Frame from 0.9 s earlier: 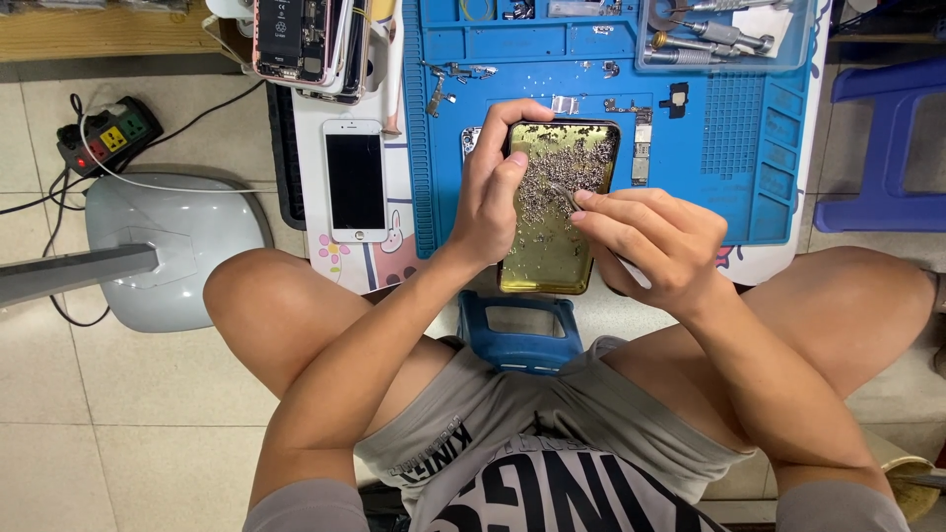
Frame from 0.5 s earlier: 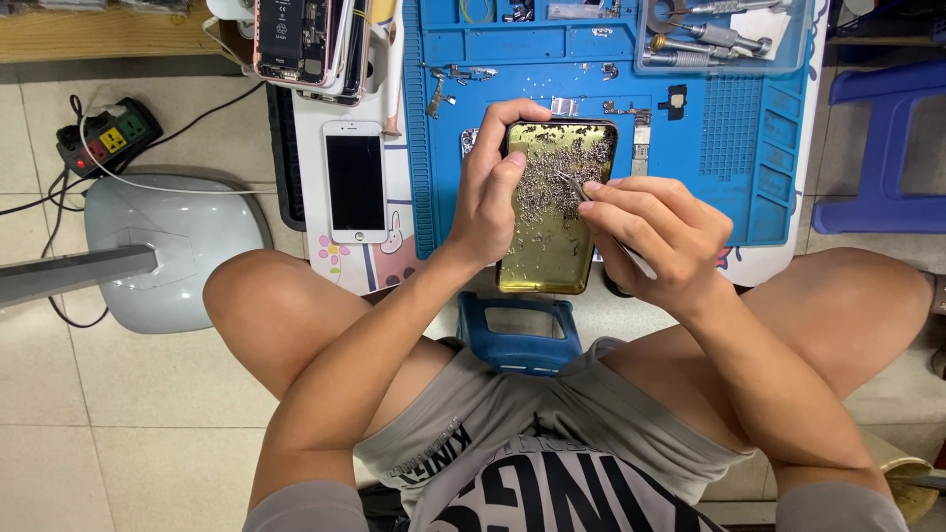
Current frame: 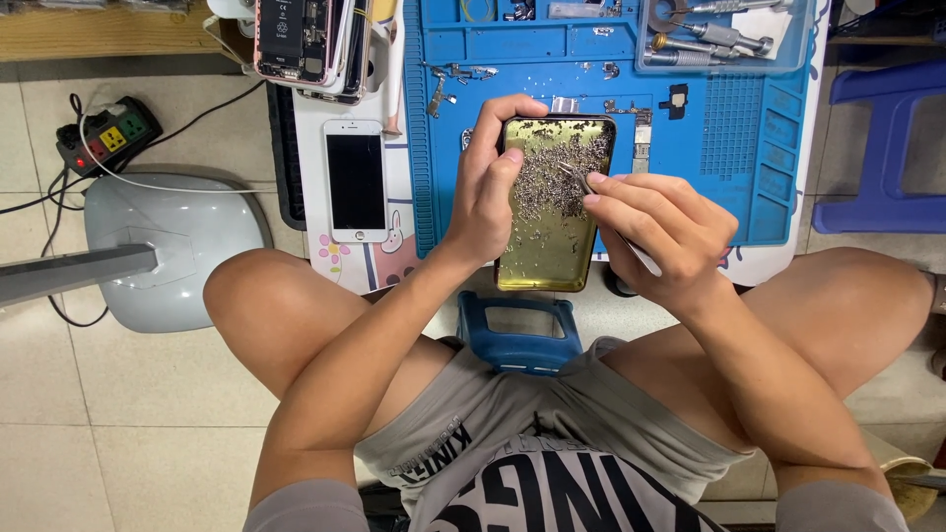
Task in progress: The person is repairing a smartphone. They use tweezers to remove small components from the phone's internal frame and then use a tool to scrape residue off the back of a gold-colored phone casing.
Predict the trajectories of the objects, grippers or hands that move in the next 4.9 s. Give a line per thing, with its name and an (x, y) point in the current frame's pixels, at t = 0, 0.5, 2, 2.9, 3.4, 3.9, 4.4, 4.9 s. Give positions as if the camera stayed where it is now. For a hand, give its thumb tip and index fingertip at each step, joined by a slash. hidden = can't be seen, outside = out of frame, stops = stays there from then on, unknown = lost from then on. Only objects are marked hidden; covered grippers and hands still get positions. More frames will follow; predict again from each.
left hand: (514, 151)/(542, 117) (514, 150)/(542, 118) (522, 150)/(545, 119) (525, 153)/(548, 123) (527, 163)/(548, 123) (531, 161)/(555, 117) (530, 160)/(555, 112) (523, 155)/(550, 114)

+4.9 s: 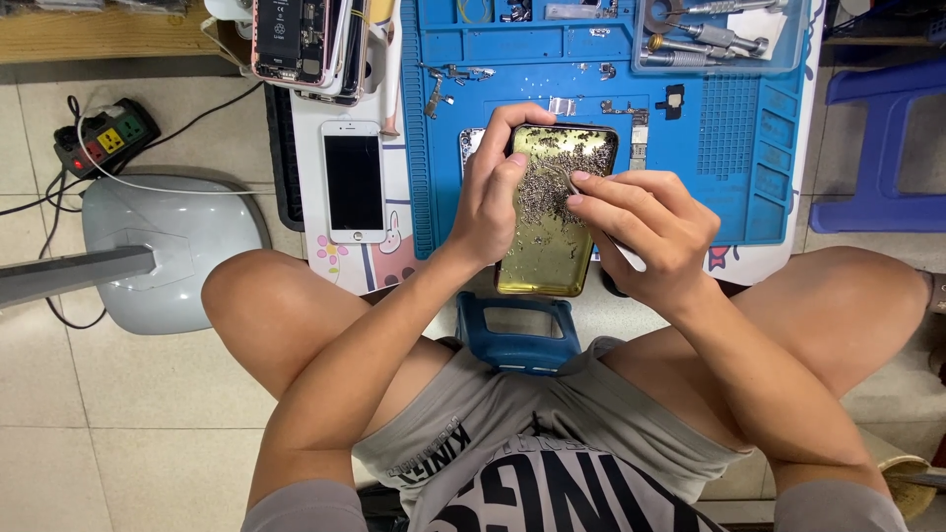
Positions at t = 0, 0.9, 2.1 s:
metal tweezers: (599, 222) (607, 226) (592, 250)
right hand: (591, 201)/(567, 203) (586, 202)/(573, 209) (571, 237)/(568, 237)

